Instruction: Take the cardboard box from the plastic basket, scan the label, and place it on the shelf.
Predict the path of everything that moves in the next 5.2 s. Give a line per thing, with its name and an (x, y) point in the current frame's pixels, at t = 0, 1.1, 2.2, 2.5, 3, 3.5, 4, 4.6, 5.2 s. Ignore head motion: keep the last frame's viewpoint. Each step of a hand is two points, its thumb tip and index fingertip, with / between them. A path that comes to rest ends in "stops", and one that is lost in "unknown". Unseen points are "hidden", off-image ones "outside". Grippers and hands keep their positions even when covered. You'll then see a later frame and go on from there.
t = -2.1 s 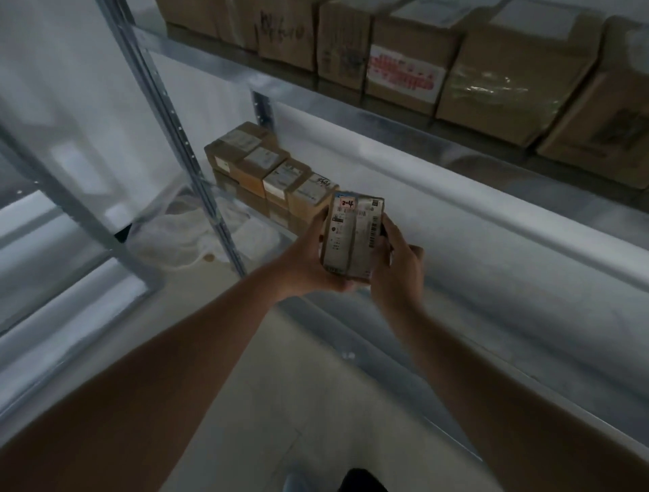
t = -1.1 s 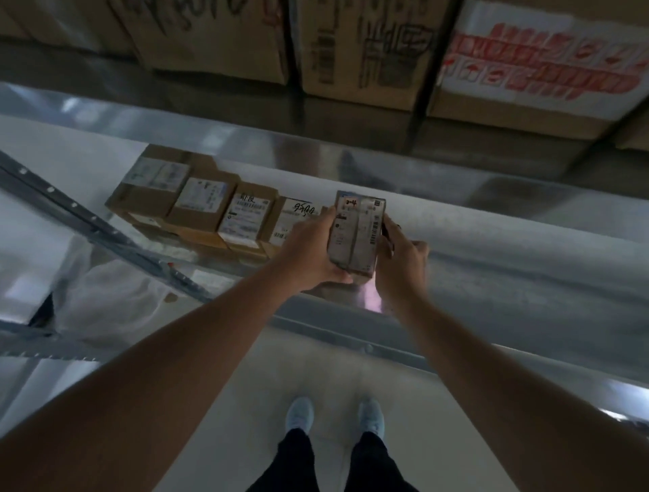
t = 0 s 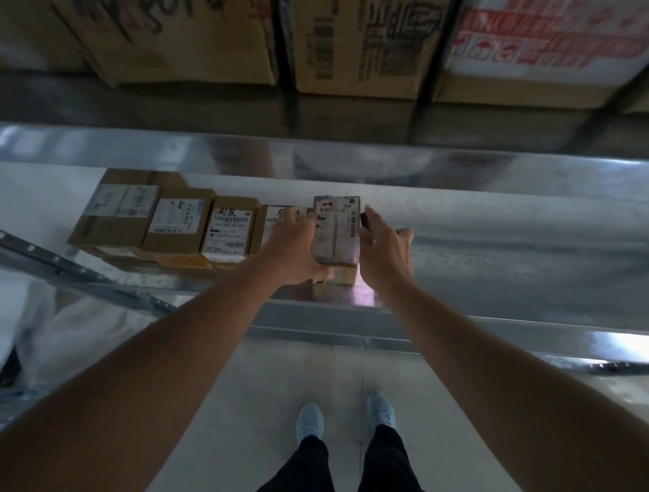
taped cardboard box with red-marked label: (337, 235) (426, 339) hidden hidden hidden hidden hidden hidden hidden
black handheld barcode scanner: (366, 223) outside hidden hidden hidden hidden hidden hidden hidden
left hand: (337, 281)/(318, 228) outside unknown
right hand: (366, 225)/(365, 204) outside unknown

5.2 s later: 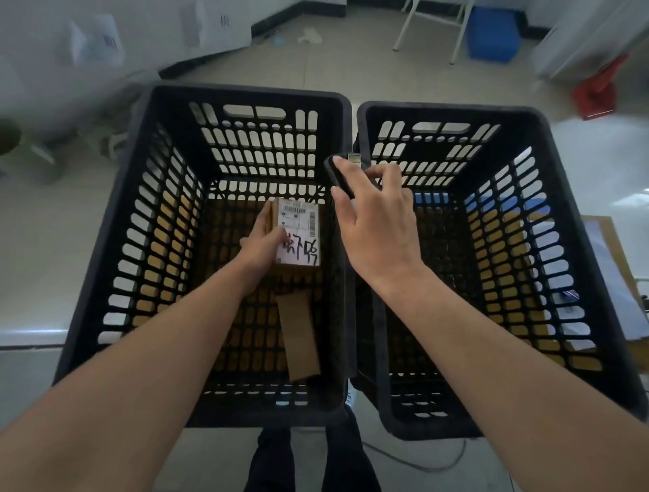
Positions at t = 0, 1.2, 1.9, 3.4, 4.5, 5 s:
small cardboard box with black handwriting on label: (296, 234) (188, 171) (76, 87) hidden hidden hidden
black handheld barcode scanner: (344, 174) (287, 257) (223, 105) hidden hidden hidden
left hand: (294, 236)/(268, 196) (181, 188)/(162, 110) (72, 146)/outside unknown
right hand: (338, 189)/(344, 154) (286, 271)/(279, 233) (214, 93)/(199, 14) unknown

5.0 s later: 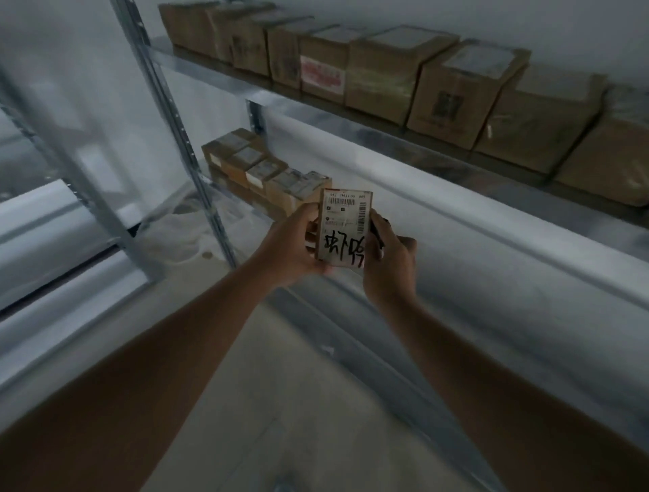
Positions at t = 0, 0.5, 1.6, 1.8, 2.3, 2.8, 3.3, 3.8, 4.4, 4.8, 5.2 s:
small cardboard box with black handwriting on label: (344, 228) (330, 201) (330, 211) (329, 213) (327, 212) (319, 202) (306, 210) (306, 210) hidden hidden hidden
black handheld barcode scanner: (376, 231) (353, 207) (347, 220) (346, 220) (344, 220) (342, 203) (364, 197) (511, 310) outside hidden hidden
left hand: (335, 271)/(327, 211) (319, 228)/(322, 190) (314, 222)/(324, 196) (314, 223)/(323, 199) (312, 221)/(320, 202) (317, 203)/(329, 189) (334, 193)/(352, 178) (459, 280)/(490, 251) outside unknown
right hand: (375, 231)/(381, 205) (350, 205)/(358, 191) (346, 217)/(353, 208) (344, 217)/(351, 210) (342, 216)/(348, 210) (338, 203)/(351, 196) (353, 201)/(370, 188) (489, 313)/(521, 291) outside unknown

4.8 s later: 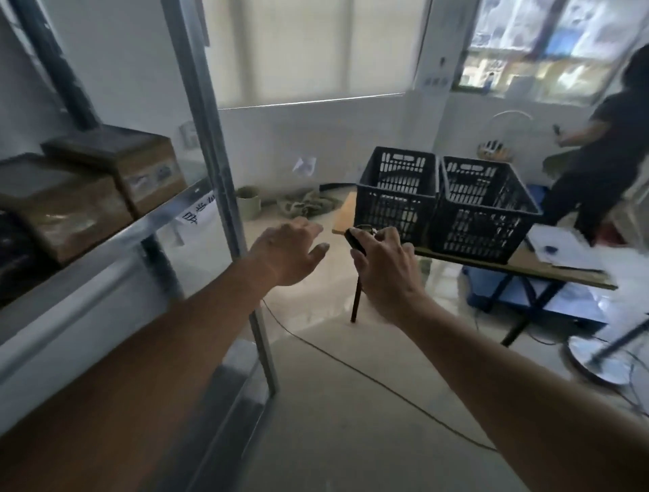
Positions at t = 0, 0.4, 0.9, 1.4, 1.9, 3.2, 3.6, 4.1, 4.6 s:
narrow cardboard box with white label: hidden hidden hidden (413, 202) (413, 202) (410, 196) (409, 170) (407, 145) (407, 125)
black handheld barcode scanner: (358, 238) (417, 195) (437, 170) (433, 165) (435, 168) (435, 167) (433, 155) (428, 142) (422, 141)
left hand: (328, 242)/(319, 226) (395, 197)/(387, 190) (419, 169)/(413, 165) (408, 181)/(414, 177) (402, 201)/(417, 199) (409, 198)/(403, 197) (396, 182)/(406, 171) (401, 156)/(393, 146) (399, 134)/(395, 124)
right hand: (353, 251)/(355, 226) (413, 201)/(415, 186) (435, 172)/(437, 164) (430, 168)/(434, 161) (432, 170)/(435, 165) (431, 170)/(435, 164) (430, 157)/(434, 151) (424, 144)/(428, 138) (420, 141)/(418, 136)

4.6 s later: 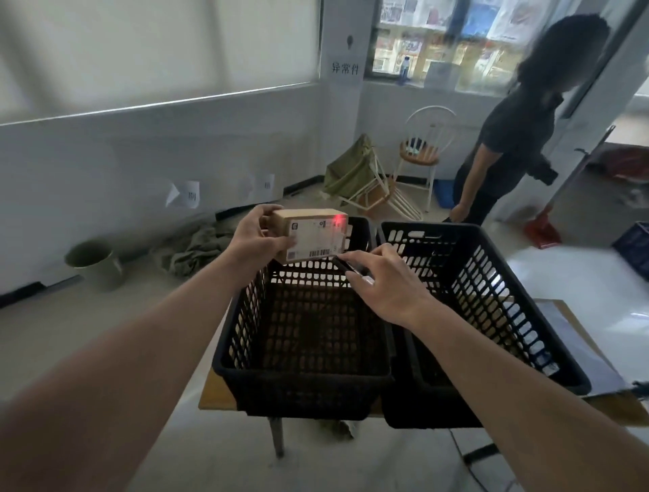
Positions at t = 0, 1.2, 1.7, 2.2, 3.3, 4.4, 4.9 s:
narrow cardboard box with white label: (310, 235) (283, 189) (313, 218) outside hidden hidden hidden
black handheld barcode scanner: (351, 266) (340, 238) (334, 219) outside hidden hidden hidden
left hand: (296, 242)/(285, 213) (276, 218)/(263, 174) (299, 262)/(262, 213) outside unknown
right hand: (348, 270)/(341, 250) (334, 234)/(328, 221) (332, 216)/(321, 192) outside/(124, 475) unknown

